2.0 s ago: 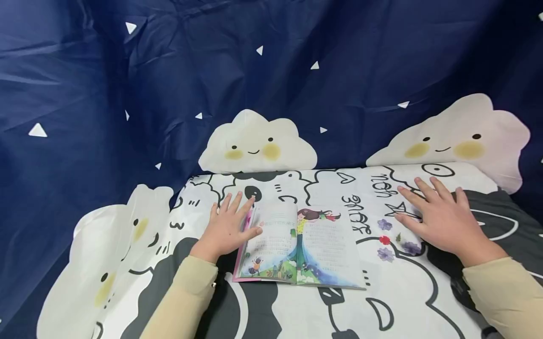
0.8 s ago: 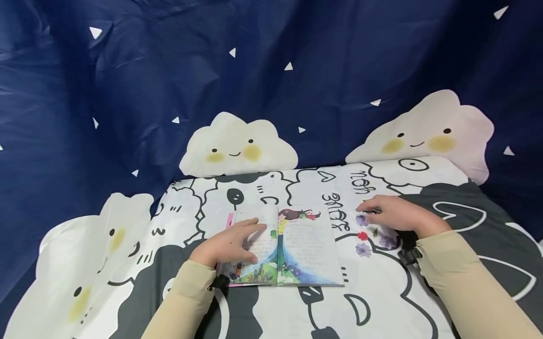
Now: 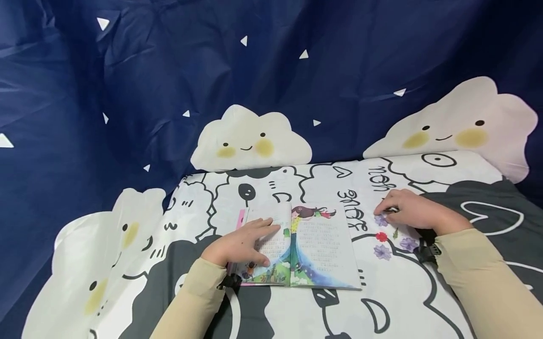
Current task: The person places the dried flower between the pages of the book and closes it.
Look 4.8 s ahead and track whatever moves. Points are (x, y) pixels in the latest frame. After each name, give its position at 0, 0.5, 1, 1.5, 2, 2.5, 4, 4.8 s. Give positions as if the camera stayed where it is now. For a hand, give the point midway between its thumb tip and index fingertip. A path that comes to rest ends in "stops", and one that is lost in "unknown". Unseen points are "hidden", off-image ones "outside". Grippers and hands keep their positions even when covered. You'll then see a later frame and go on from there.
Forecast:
purple dried flower: (381, 220) (385, 223) (380, 232) (380, 234) (369, 220) (319, 213) (314, 233) (314, 230)
right hand: (385, 217) (393, 217) (390, 219) (390, 227) (380, 214) (331, 207) (327, 230) (336, 213)

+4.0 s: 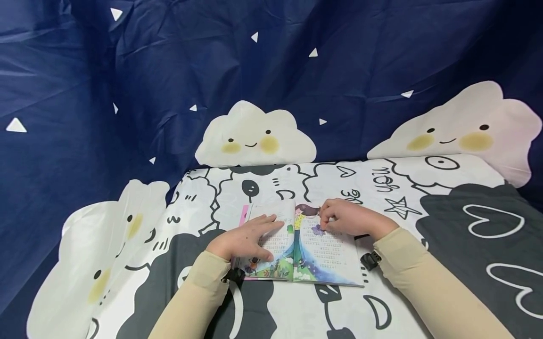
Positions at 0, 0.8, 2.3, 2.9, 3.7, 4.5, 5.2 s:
right hand: (331, 228) (340, 211) (348, 202) (343, 186) (332, 196) (327, 211) (333, 212)

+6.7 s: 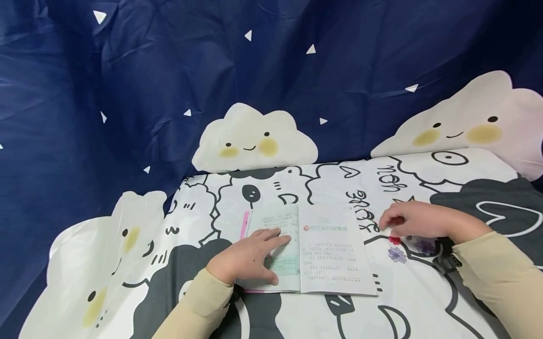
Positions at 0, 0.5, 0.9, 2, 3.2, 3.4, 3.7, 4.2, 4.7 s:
red dried flower: (395, 240) (395, 240) (397, 243) (388, 232) (338, 234) (336, 235) (332, 233) stops
right hand: (391, 231) (402, 237) (403, 238) (396, 225) (348, 230) (346, 229) (344, 228) (340, 223) (350, 214)

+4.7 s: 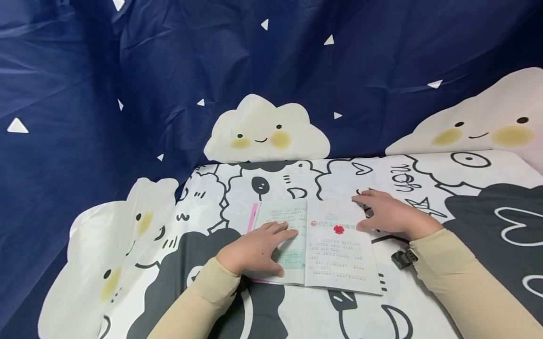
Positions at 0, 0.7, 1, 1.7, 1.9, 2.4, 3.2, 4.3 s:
right hand: (359, 212) (361, 210) (363, 212) (368, 215) (368, 213) (363, 201) (332, 208) (331, 238)

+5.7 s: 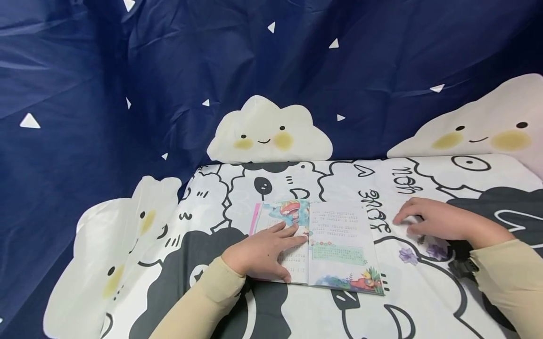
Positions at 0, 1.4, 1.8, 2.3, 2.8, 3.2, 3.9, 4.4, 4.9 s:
small green dried sprig: (421, 239) (421, 238) (384, 233) (340, 237) (332, 235) stops
right hand: (405, 227) (423, 233) (394, 228) (352, 232) (342, 230) (345, 224) (359, 212) (368, 209) (351, 198)

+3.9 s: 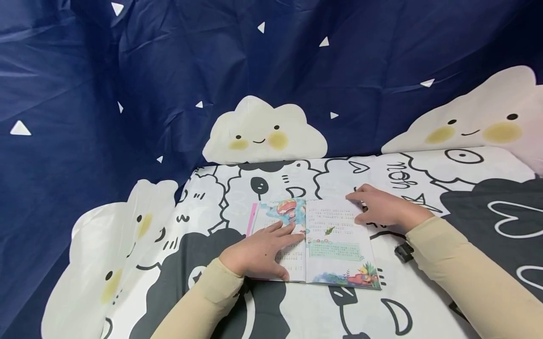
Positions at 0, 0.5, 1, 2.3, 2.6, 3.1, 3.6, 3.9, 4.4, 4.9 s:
right hand: (355, 208) (363, 205) (346, 195) (311, 232) (313, 236) (319, 240) (352, 230) (378, 223) (405, 238) (412, 246)

